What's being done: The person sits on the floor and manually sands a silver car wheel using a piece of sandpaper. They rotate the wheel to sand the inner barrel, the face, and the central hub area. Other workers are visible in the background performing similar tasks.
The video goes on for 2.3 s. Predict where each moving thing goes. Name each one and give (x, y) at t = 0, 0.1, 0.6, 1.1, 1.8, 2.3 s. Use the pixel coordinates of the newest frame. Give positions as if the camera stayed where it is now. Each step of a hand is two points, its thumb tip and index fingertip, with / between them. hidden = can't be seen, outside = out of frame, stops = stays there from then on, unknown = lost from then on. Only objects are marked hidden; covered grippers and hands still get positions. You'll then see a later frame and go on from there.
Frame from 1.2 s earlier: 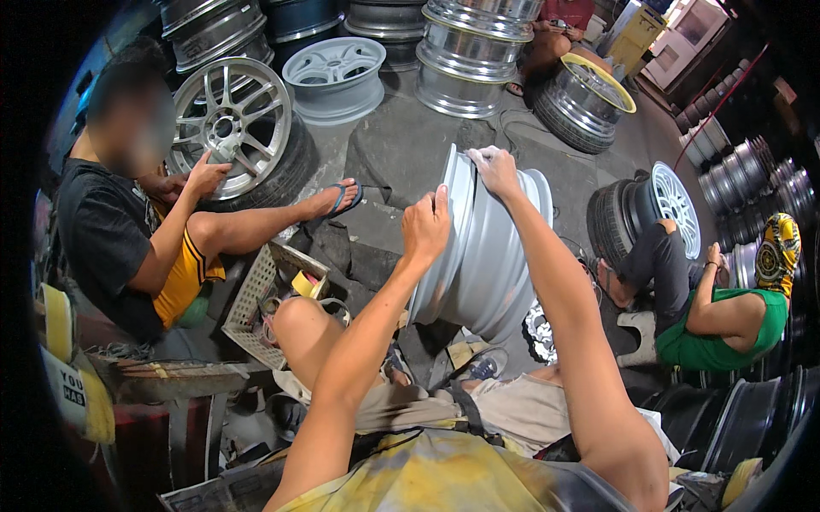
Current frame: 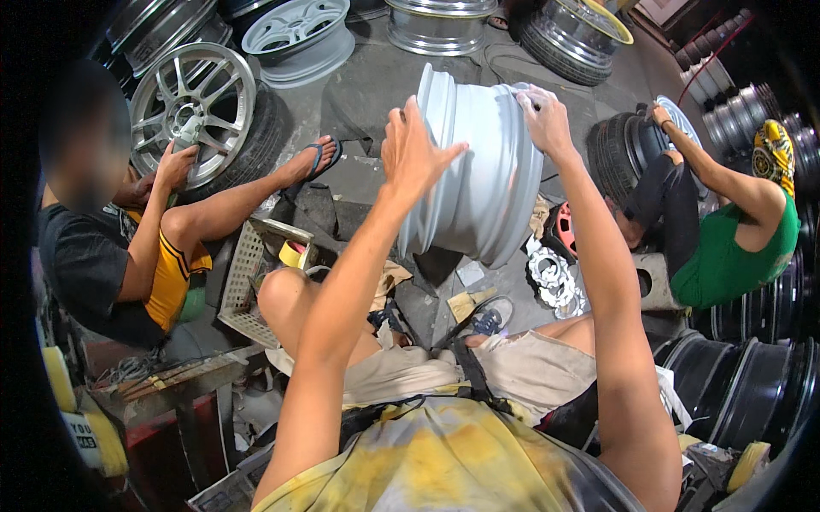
silver-gray car wheel: (470, 169) (475, 166) (477, 164) (473, 167) (469, 150) (469, 154)
small piece of sandpaper: (521, 90) (520, 87) (520, 86) (519, 88) (484, 111) (502, 150)
left hand: (462, 147)/(413, 99) (472, 173)/(419, 105) (471, 172)/(425, 96) (453, 143)/(410, 111) (431, 86)/(421, 96) (425, 107)/(421, 123)
right hand: (523, 96)/(522, 91) (522, 91)/(521, 89) (522, 89)/(520, 88) (517, 91)/(519, 88) (484, 124)/(480, 109) (511, 166)/(504, 144)

